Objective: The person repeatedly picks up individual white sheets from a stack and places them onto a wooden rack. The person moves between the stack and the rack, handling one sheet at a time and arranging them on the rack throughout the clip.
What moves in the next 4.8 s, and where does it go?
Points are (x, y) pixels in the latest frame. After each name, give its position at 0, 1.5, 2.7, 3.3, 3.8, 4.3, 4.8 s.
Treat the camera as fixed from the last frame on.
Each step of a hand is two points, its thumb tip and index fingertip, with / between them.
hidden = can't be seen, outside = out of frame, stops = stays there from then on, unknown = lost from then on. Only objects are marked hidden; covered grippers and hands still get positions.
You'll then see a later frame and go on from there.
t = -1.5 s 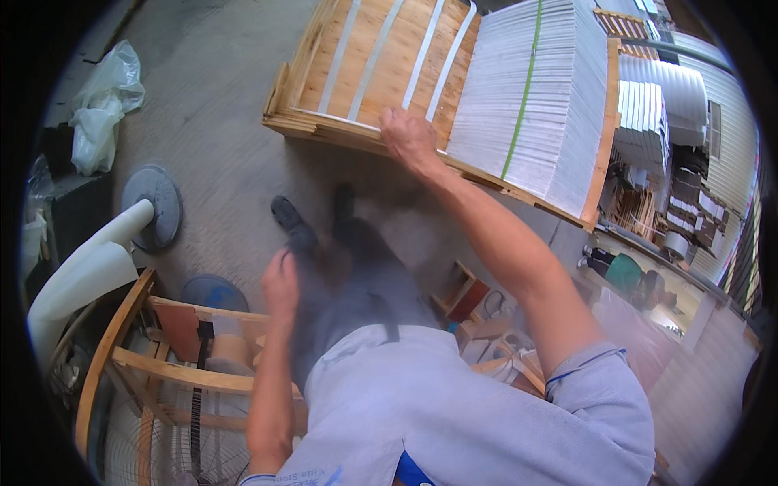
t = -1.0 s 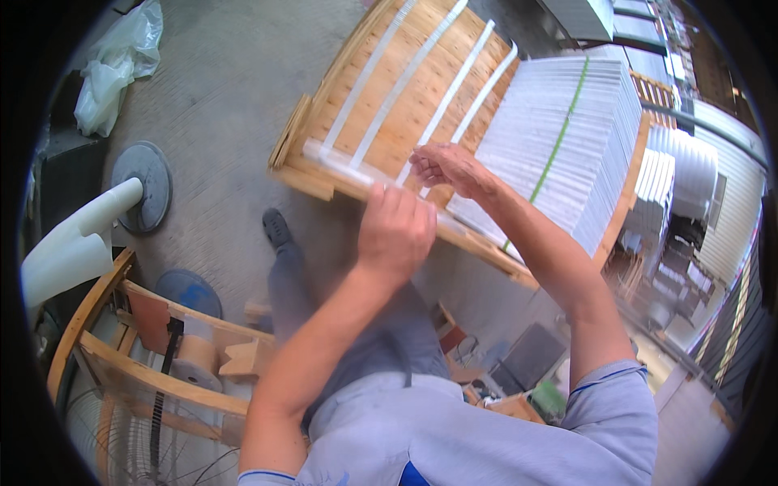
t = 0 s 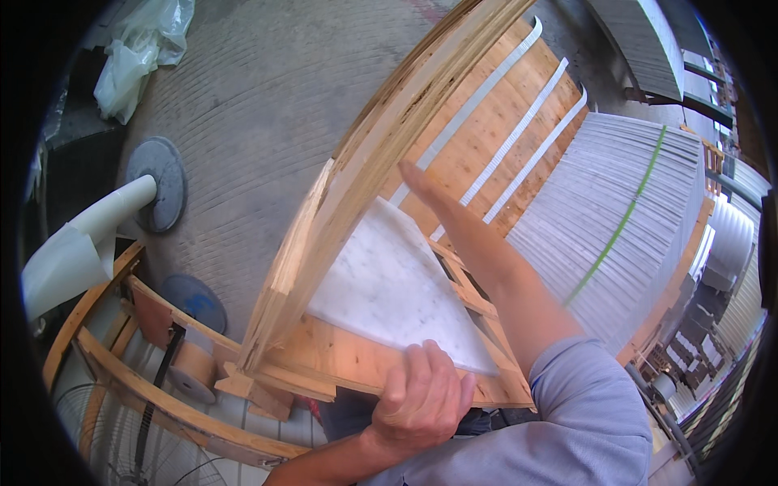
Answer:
white marble tile: (391, 289) (404, 262) stops
left hand: (453, 375)/(438, 360) (471, 419)/(468, 415) (409, 339)/(407, 295) (374, 287)/(357, 266) (348, 406)/(340, 403) (259, 378)/(264, 378) (174, 251)/(180, 261)
right hand: (385, 167)/(390, 172) (473, 331)/(456, 316) (556, 384)/(556, 363) (556, 383)/(552, 378) (554, 376)/(545, 371) (548, 365)/(541, 355) (540, 308)/(528, 299)

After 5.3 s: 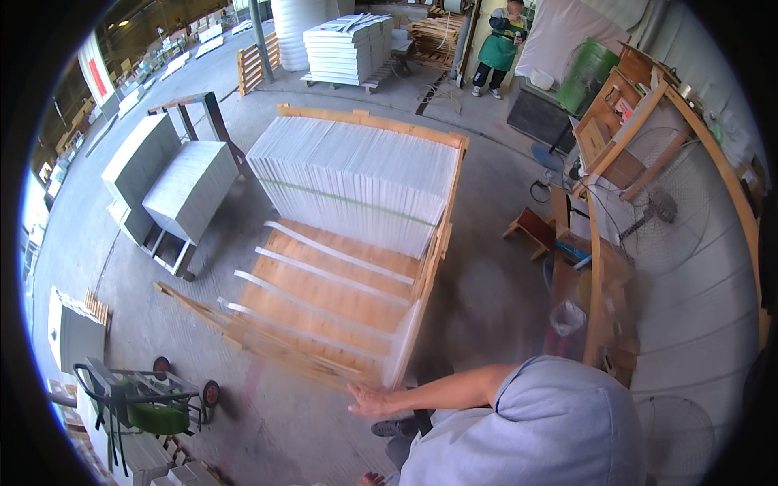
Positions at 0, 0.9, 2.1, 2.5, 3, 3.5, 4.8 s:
left hand: (374, 471)/(377, 471) outside (182, 399)/(188, 406) (166, 369)/(172, 372) (142, 336)/(147, 339) (134, 318)/(137, 323) (134, 246)/(136, 249)
right hand: (351, 407)/(352, 383) (356, 406)/(359, 383) (222, 324)/(231, 325) (244, 318)/(257, 329) (242, 284)/(248, 297) (194, 252)/(195, 258) (171, 230)/(175, 237)

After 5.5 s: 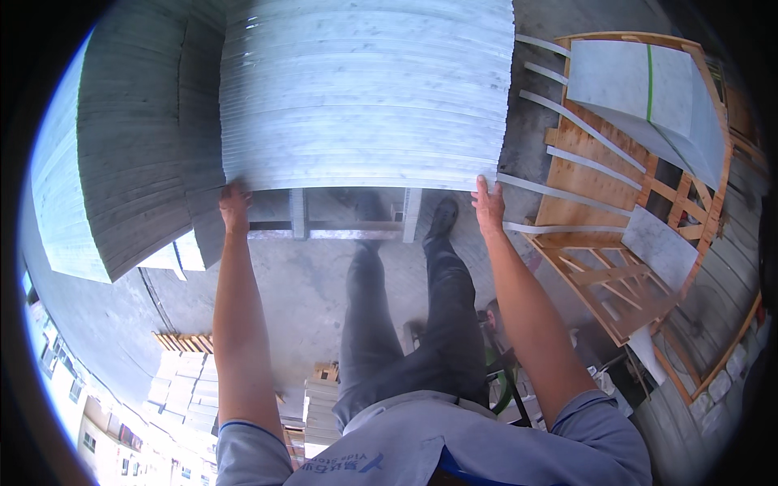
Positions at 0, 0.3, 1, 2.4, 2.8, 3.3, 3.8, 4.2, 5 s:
pair of white marble tiles: (362, 183) (361, 191) (366, 217) (544, 297) (570, 269) (577, 236) (575, 208) (603, 219) (651, 269)
left hand: (234, 179)/(238, 181) (236, 186)/(239, 194) (241, 222)/(248, 233) (425, 326)/(425, 338) (478, 286)/(473, 302) (508, 239)/(501, 252) (527, 214)/(523, 229) (587, 233)/(580, 246) (622, 217)/(615, 214)
right hand: (478, 179)/(485, 183) (480, 184)/(490, 189) (416, 222)/(414, 221) (559, 280)/(554, 279) (578, 262)/(578, 259) (589, 236)/(582, 234) (580, 206)/(573, 205) (583, 219)/(573, 222) (659, 310)/(655, 301)

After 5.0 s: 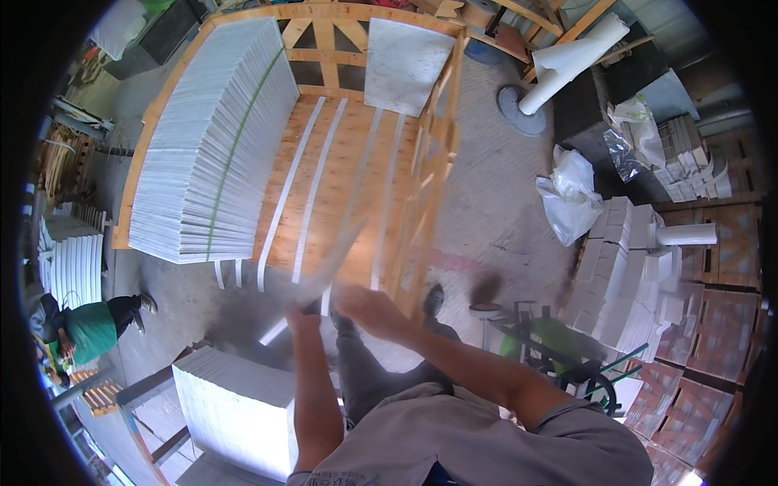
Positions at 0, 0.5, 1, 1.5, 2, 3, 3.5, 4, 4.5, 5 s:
white marble tile: (405, 67) (405, 67) (405, 67) (405, 67) (405, 67) (405, 65) (404, 67) (392, 65) (387, 65) (395, 66)
pair of white marble tiles: (319, 277) (337, 259) (346, 258) (350, 262) (350, 265) (345, 240) (360, 166) (376, 88) (391, 74) (395, 73)
left hand: (291, 296)/(298, 288) (331, 251)/(334, 250) (347, 255)/(345, 261) (347, 276)/(349, 281) (340, 290)/(344, 289) (344, 258)/(345, 266) (359, 183)/(357, 192) (384, 93)/(382, 101) (401, 74)/(398, 84) (412, 72)/(412, 84)
right hand: (338, 310)/(339, 300) (535, 313)/(528, 314) (533, 251)/(526, 256) (523, 141)/(517, 149) (473, 37)/(470, 40) (394, 27)/(399, 25) (393, 31)/(399, 29) stops

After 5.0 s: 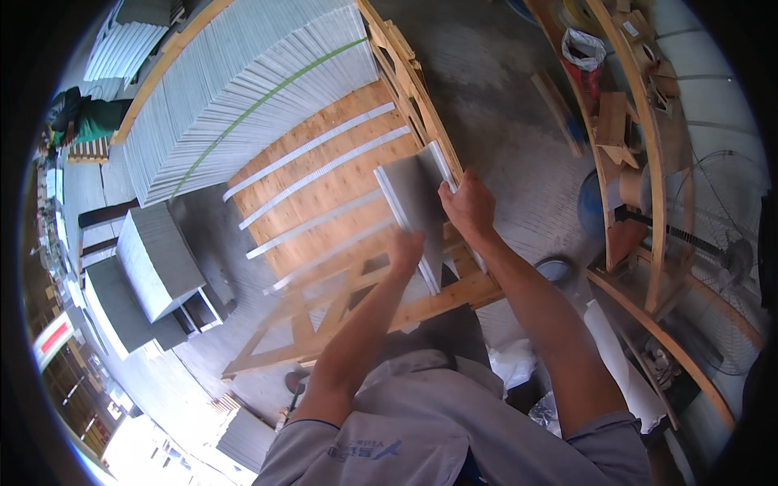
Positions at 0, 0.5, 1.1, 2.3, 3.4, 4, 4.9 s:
white marble tile: (445, 182) (442, 184) (457, 199) hidden hidden hidden hidden
pair of white marble tiles: (412, 209) (414, 212) (441, 207) (437, 201) (435, 193) (435, 171) (431, 197)
left hand: (419, 233)/(412, 237) (420, 227)/(412, 233) (439, 192)/(446, 204) (454, 208)/(454, 205) (461, 208)/(447, 207) (461, 223)/(446, 217) (467, 206)/(451, 207)
right hand: (446, 184)/(464, 183) (441, 175)/(464, 182) (456, 167)/(460, 174) (468, 164)/(470, 174) (458, 177)/(464, 172) (456, 193)/(462, 182) (384, 154)/(394, 142)

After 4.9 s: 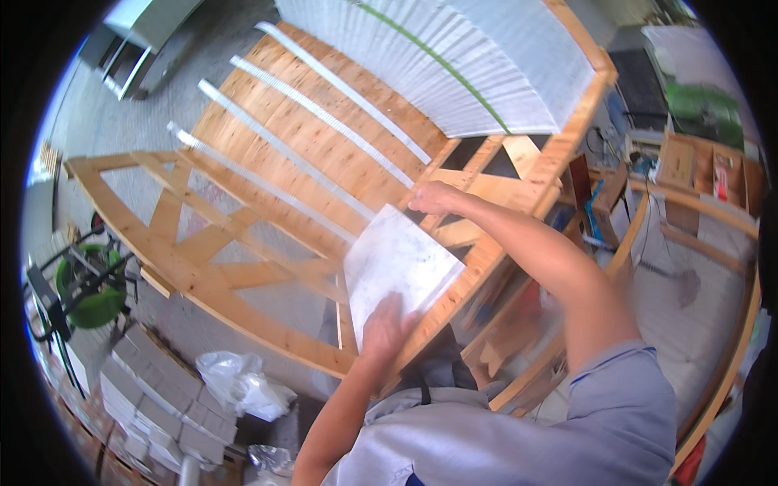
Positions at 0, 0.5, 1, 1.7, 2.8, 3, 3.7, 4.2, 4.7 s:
pair of white marble tiles: (396, 273) (405, 282) (408, 276) (403, 260) (409, 295) (410, 296) stops
left hand: (413, 313)/(397, 296) (364, 274)/(358, 283) (360, 278)/(358, 281) (353, 259)/(351, 262) (353, 280)/(353, 288) (354, 277)/(354, 284) stops
right hand: (411, 205)/(424, 205) (406, 223)/(410, 224) (404, 228)/(407, 230) (398, 230)/(410, 230) (402, 228)/(412, 230) (395, 221)/(407, 221) stops

